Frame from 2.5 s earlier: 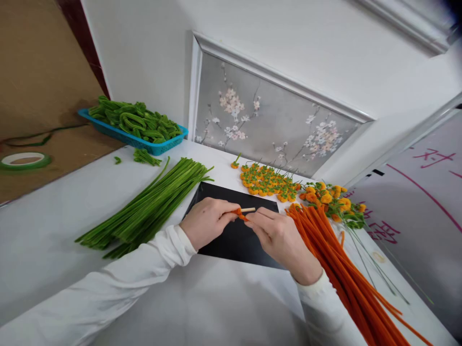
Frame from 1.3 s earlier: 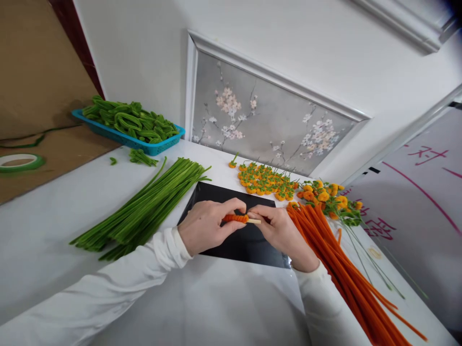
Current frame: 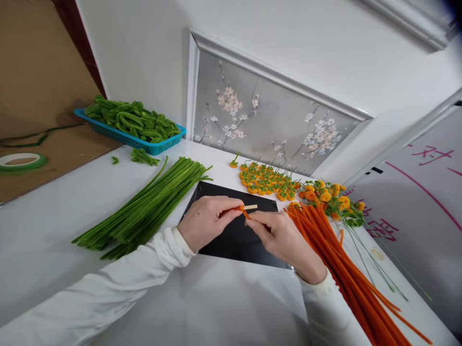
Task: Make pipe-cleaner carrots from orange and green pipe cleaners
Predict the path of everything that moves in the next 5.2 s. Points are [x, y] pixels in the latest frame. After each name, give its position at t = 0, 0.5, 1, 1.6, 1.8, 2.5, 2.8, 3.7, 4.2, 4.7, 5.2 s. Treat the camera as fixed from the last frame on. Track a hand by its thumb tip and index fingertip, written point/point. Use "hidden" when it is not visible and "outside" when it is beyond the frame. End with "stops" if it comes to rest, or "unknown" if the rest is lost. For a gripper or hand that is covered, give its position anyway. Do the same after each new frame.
orange pipe cleaner: [242, 210] [244, 211] [242, 216] [240, 215] [239, 215] [241, 206] [240, 208] [238, 220] [237, 218] stops
thin wooden stick: [248, 208] [250, 210] [250, 215] [249, 214] [250, 214] [244, 201] [243, 201] [250, 223] [247, 221] [243, 220] [242, 220]
left hand: [239, 209]/[248, 210] [242, 214]/[247, 216] [242, 218]/[245, 220] [243, 217]/[246, 223] [243, 220]/[247, 220] [240, 207]/[244, 207] [236, 206]/[241, 204] [241, 222]/[247, 221] [237, 217]/[241, 222] [235, 221]/[240, 220] [234, 220]/[240, 225]
right hand: [249, 222]/[253, 234] [251, 215]/[249, 209] [247, 216]/[248, 219] [249, 214]/[245, 216] [253, 216]/[248, 216] [251, 217]/[246, 217] [251, 219]/[246, 219] [252, 218]/[246, 223] [249, 221]/[247, 231] [243, 220]/[242, 225] [244, 220]/[242, 221]

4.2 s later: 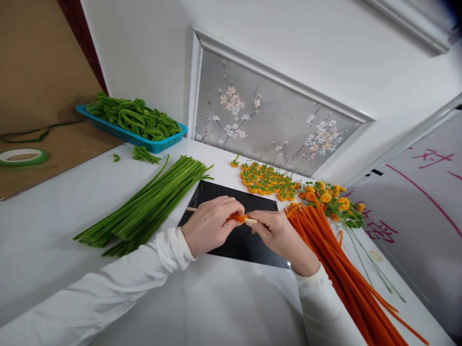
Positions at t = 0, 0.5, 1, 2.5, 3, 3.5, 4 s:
orange pipe cleaner: [238, 217] [236, 218] [235, 218] [242, 218] [240, 216] [237, 207] [239, 220]
thin wooden stick: [248, 220] [244, 220] [243, 220] [248, 223] [251, 215] [243, 201] [248, 222]
left hand: [239, 217]/[242, 221] [236, 220]/[241, 219] [235, 219]/[241, 224] [239, 226]/[237, 232] [242, 221]/[250, 213] [233, 206]/[239, 206] [238, 222]/[240, 224]
right hand: [250, 220]/[248, 230] [244, 219]/[243, 224] [245, 220]/[243, 220] [258, 215]/[249, 204] [251, 219]/[244, 216] [250, 220]/[243, 219] [250, 213]/[245, 211]

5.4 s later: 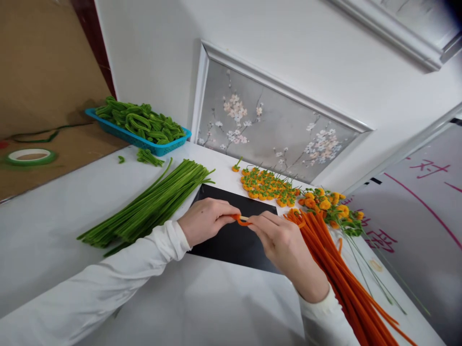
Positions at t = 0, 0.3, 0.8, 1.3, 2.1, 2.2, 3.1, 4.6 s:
orange pipe cleaner: [239, 220] [244, 225] [242, 226] [240, 215] [241, 223] [242, 224] [239, 222] [243, 230]
thin wooden stick: [244, 218] [251, 230] [252, 228] [246, 210] [245, 220] [246, 223] [251, 222] [255, 235]
left hand: [234, 217]/[243, 218] [238, 226]/[246, 226] [239, 227]/[246, 230] [235, 213]/[245, 209] [237, 220]/[243, 223] [238, 224]/[244, 225] [240, 223]/[252, 219] [241, 231]/[252, 227]
right hand: [253, 225]/[245, 224] [257, 215]/[253, 220] [254, 219]/[252, 228] [246, 233]/[249, 241] [250, 228]/[248, 228] [251, 226]/[249, 223] [249, 230]/[248, 237] [254, 222]/[254, 231]

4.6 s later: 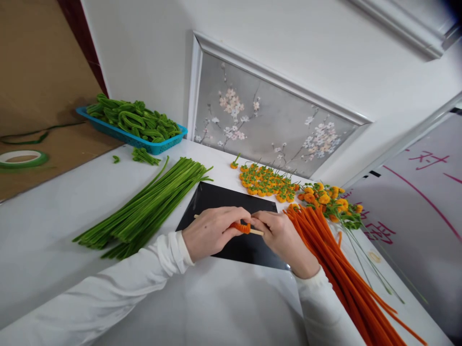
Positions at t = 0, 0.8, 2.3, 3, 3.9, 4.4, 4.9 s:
orange pipe cleaner: [242, 228] [237, 210] [238, 222] [235, 210] [241, 223] [238, 211] [239, 219]
thin wooden stick: [253, 232] [244, 205] [251, 222] [239, 204] [252, 225] [246, 209] [244, 214]
left hand: [240, 228]/[250, 224] [236, 216]/[245, 206] [242, 226]/[250, 215] [234, 210]/[239, 206] [242, 227]/[249, 229] [237, 214]/[247, 209] [237, 216]/[243, 214]
right hand: [252, 219]/[253, 228] [260, 223]/[245, 218] [253, 223]/[249, 232] [253, 228]/[249, 232] [257, 218]/[251, 221] [252, 228]/[256, 238] [249, 225]/[249, 230]

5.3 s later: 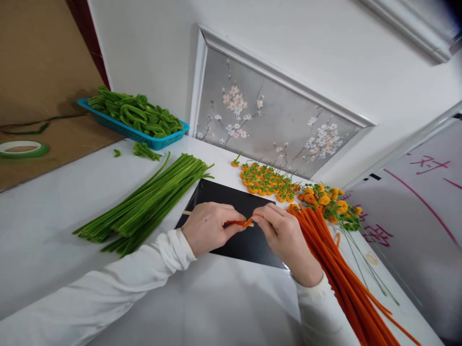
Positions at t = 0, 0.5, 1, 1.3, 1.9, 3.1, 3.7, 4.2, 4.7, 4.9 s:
orange pipe cleaner: [241, 223] [242, 225] [237, 217] [236, 219] [236, 229] [227, 228] [236, 218] [241, 216] [239, 207] [239, 208]
thin wooden stick: [250, 225] [252, 227] [247, 216] [249, 217] [245, 222] [246, 217] [246, 211] [250, 215] [245, 202] [245, 204]
left hand: [243, 225]/[246, 225] [245, 225]/[246, 229] [241, 219]/[248, 218] [243, 227]/[249, 223] [247, 219]/[236, 230] [247, 211]/[246, 237] [244, 206]/[242, 215] [246, 223]/[247, 213] [240, 211]/[244, 207] [239, 212]/[243, 209]
right hand: [256, 216]/[251, 221] [255, 215]/[256, 227] [255, 215]/[250, 213] [250, 216]/[247, 223] [247, 220]/[245, 226] [230, 231]/[232, 241] [253, 212]/[246, 216] [257, 215]/[248, 215] [254, 219]/[247, 218] [253, 219]/[248, 220]

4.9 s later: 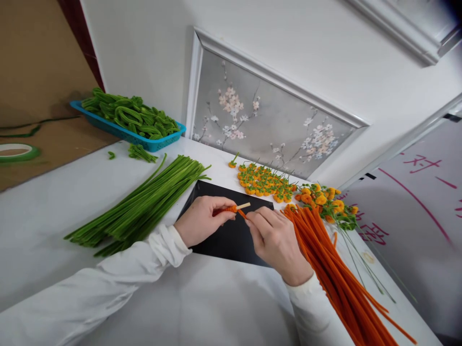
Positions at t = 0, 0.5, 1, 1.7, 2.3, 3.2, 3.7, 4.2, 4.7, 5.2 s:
orange pipe cleaner: [236, 210] [235, 220] [239, 232] [236, 220] [238, 212] [237, 219] [239, 226] [241, 228] [235, 215] [233, 216]
thin wooden stick: [242, 206] [240, 220] [248, 234] [252, 218] [246, 207] [243, 219] [245, 225] [189, 213] [246, 217] [244, 216]
left hand: [236, 214]/[241, 211] [236, 220]/[241, 223] [237, 231]/[241, 236] [241, 224]/[249, 213] [238, 218]/[249, 205] [238, 224]/[244, 228] [237, 226]/[245, 229] [237, 223]/[239, 227] [231, 213]/[234, 213] [235, 219]/[243, 213]
right hand: [250, 221]/[245, 221] [241, 222]/[245, 228] [244, 218]/[257, 233] [247, 215]/[249, 236] [246, 219]/[246, 234] [248, 219]/[242, 222] [244, 219]/[246, 224] [244, 225]/[248, 211] [253, 213]/[251, 208] [247, 219]/[240, 215]

